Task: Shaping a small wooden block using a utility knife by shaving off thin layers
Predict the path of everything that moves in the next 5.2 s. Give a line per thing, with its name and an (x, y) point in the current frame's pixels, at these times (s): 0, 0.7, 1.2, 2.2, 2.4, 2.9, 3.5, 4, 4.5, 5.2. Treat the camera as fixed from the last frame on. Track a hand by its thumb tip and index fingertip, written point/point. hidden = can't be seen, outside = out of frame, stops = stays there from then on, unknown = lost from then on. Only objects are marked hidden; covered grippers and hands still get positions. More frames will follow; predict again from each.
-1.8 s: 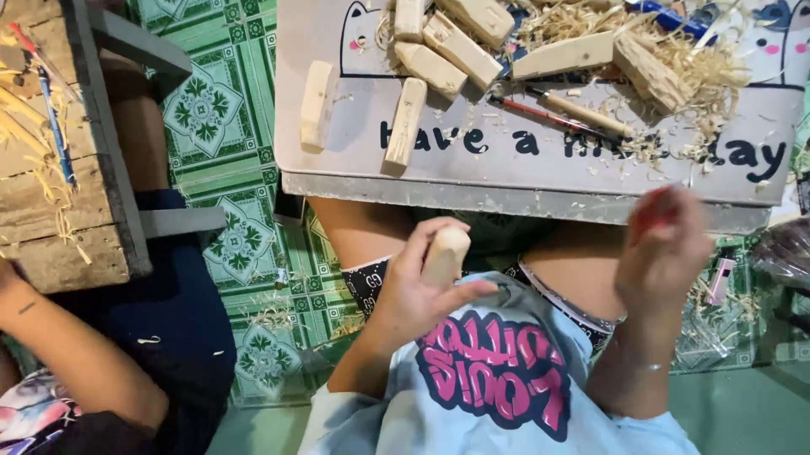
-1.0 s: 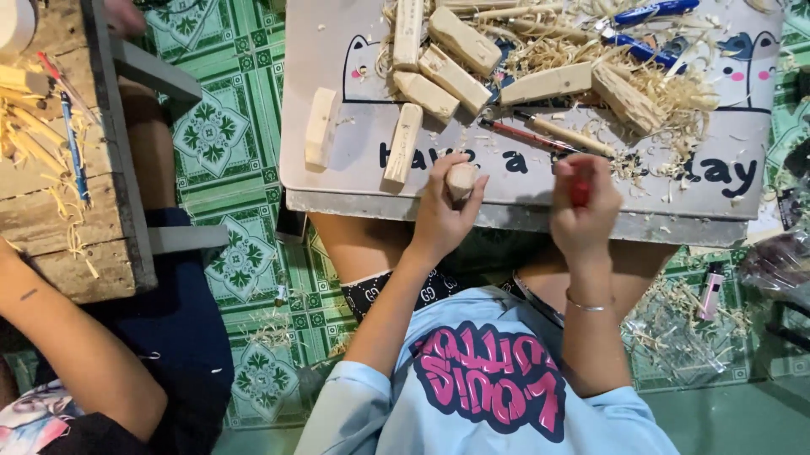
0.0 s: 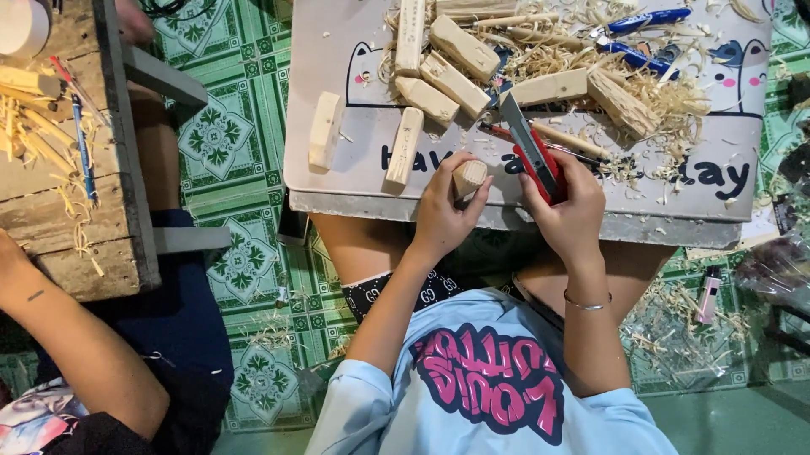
small pale wooden block: (468, 178) (448, 168) (446, 176) (444, 171) (446, 171) (447, 168) (443, 165) (447, 168) stops
red utility knife: (534, 152) (584, 157) (536, 181) (492, 210) (492, 211) (491, 208) (496, 209) (494, 205) (491, 202) (497, 192)
left hand: (491, 183)/(475, 158) (474, 170)/(443, 136) (434, 157)/(447, 134) (428, 159)/(445, 125) (424, 155)/(443, 121) (426, 155)/(440, 119) (419, 154)/(432, 118) (425, 153)/(439, 117) stops
right hand: (519, 179)/(544, 154) (563, 171)/(598, 143) (509, 197)/(539, 164) (492, 219)/(501, 194) (492, 220)/(500, 196) (492, 217)/(500, 191) (496, 219)/(503, 193) (494, 217)/(501, 191) (493, 214)/(502, 187) (495, 205)/(505, 176)

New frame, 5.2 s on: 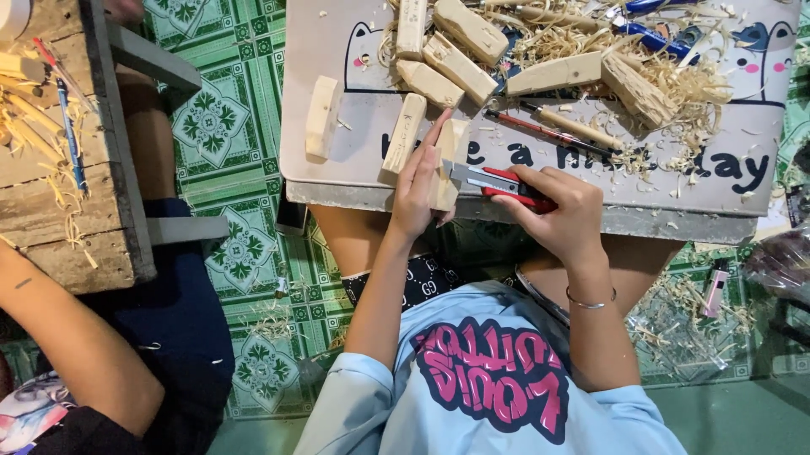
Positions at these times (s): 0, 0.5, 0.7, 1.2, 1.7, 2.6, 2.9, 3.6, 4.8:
red utility knife: (501, 185) (526, 147) (519, 168) (507, 180) (499, 198) (497, 193) (557, 136) (539, 183) (496, 206)
left hand: (424, 145)/(445, 102) (434, 158)/(457, 118) (428, 154)/(452, 113) (428, 147)/(445, 108) (425, 142)/(438, 103) (421, 139)/(434, 98) (420, 156)/(436, 115) (424, 149)/(443, 123) (423, 146)/(445, 104)
right hand: (499, 198)/(510, 168) (520, 169)/(536, 143) (516, 184)/(527, 158) (507, 197)/(515, 166) (499, 213)/(506, 182) (497, 207)/(508, 175) (546, 156)/(558, 129) (533, 203)/(534, 174) (493, 220)/(505, 191)

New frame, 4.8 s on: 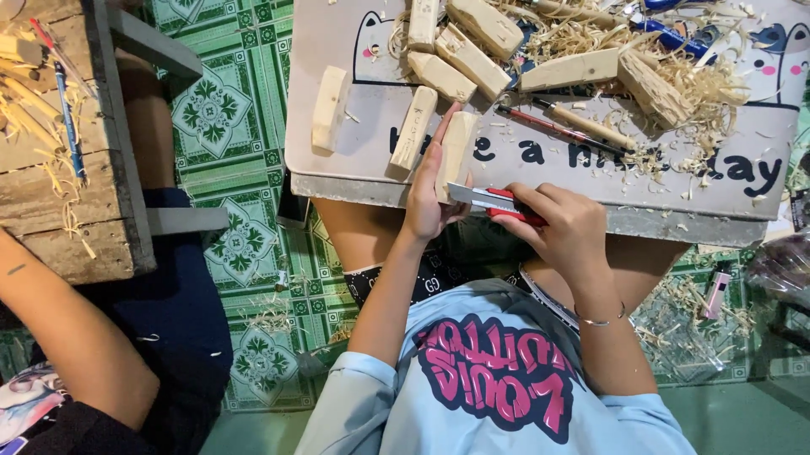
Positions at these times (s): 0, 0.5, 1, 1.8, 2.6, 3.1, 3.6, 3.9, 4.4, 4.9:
small pale wooden block: (457, 157) (458, 156) (462, 174) (460, 164) (458, 165) (462, 173) (470, 163) (469, 146) stops
red utility knife: (502, 203) (502, 201) (522, 158) (504, 200) (502, 207) (521, 177) (542, 174) (550, 170) (518, 189) (509, 191)
left hand: (432, 141)/(454, 99) (441, 150)/(457, 106) (442, 158)/(463, 113) (438, 149)/(459, 104) (439, 157)/(460, 118) (440, 154)/(465, 113) (472, 165)/(463, 112) (463, 142)/(469, 103) (452, 140)/(474, 96) (440, 133)/(463, 88)
right hand: (499, 218)/(512, 189) (499, 215)/(513, 188) (519, 179)/(539, 151) (500, 215)/(515, 187) (501, 222)/(515, 194) (514, 191)/(532, 164) (532, 190)/(548, 162) (540, 186)/(550, 154) (514, 202)/(533, 168) (507, 205)/(521, 174)

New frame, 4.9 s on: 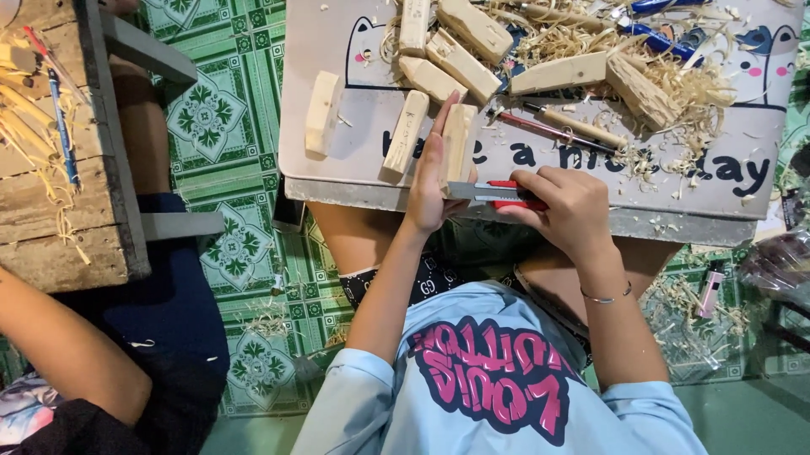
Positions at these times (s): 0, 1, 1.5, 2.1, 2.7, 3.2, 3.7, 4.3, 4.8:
red utility knife: (502, 193) (501, 190) (505, 179) (499, 188) (504, 173) (552, 151) (510, 186) (497, 193) (497, 191)
left hand: (433, 137)/(455, 91) (440, 136)/(454, 90) (440, 136)/(458, 92) (434, 137)/(453, 98) (435, 132)/(453, 87) (442, 145)/(450, 97) (432, 145)/(455, 118) (421, 136)/(465, 116) (423, 137)/(453, 107)
right hand: (500, 207)/(514, 176) (498, 204)/(515, 171) (500, 192)/(517, 163) (495, 202)/(509, 170) (499, 188)/(516, 158) (544, 175)/(544, 142) (500, 206)/(516, 166) (492, 210)/(509, 177) (489, 206)/(508, 171)

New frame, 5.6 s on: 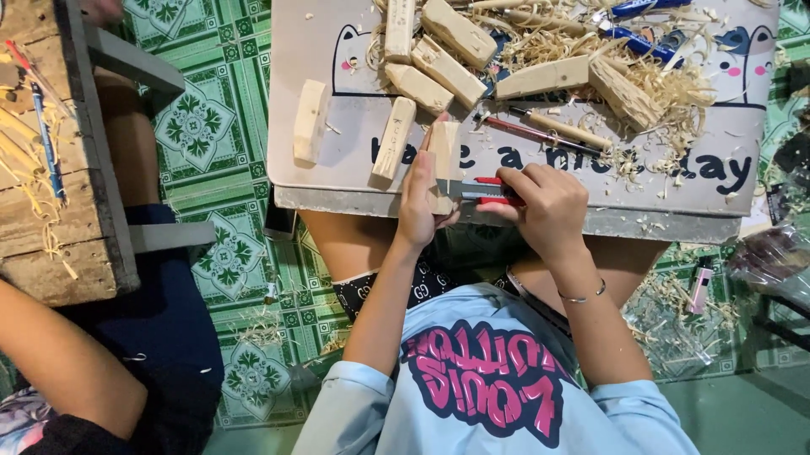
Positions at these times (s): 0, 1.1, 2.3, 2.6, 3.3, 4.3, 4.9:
small pale wooden block: (443, 166) (450, 190) (460, 169) (447, 145) (446, 149) (439, 147) (436, 145)
red utility knife: (490, 191) (516, 162) (515, 163) (527, 163) (529, 158) (484, 191) (485, 188)
left hand: (425, 157)/(444, 117) (421, 170)/(449, 127) (433, 151)/(459, 120) (431, 132)/(439, 98) (430, 141)/(441, 116) (421, 142)/(422, 99) (412, 142)/(417, 99)
right hand: (479, 205)/(501, 174) (501, 184)/(520, 147) (499, 185)/(522, 148) (508, 190)/(527, 150) (513, 182)/(529, 146) (474, 204)/(498, 173) (475, 202)/(498, 171)

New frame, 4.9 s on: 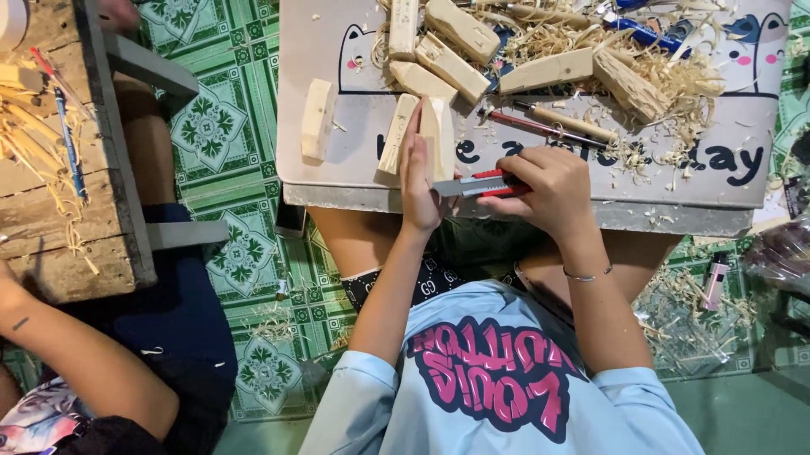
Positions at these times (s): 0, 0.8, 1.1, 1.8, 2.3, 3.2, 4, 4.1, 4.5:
small pale wooden block: (437, 143) (437, 137) (442, 138) (441, 136) (441, 136) (447, 135) stops
red utility knife: (487, 185) (483, 180) (484, 173) (488, 176) (487, 174) (492, 170) stops
left hand: (413, 139)/(418, 97) (413, 136)/(419, 91) (425, 139)/(425, 98) (417, 138)/(418, 93) (424, 141)/(421, 96) (429, 139)/(427, 97) (427, 137)/(431, 93) stops
right hand: (478, 198)/(501, 168) (479, 192)/(500, 164) (487, 190)/(509, 160) (482, 192)/(506, 162) (482, 189)/(508, 160) (484, 186)/(510, 160) stops

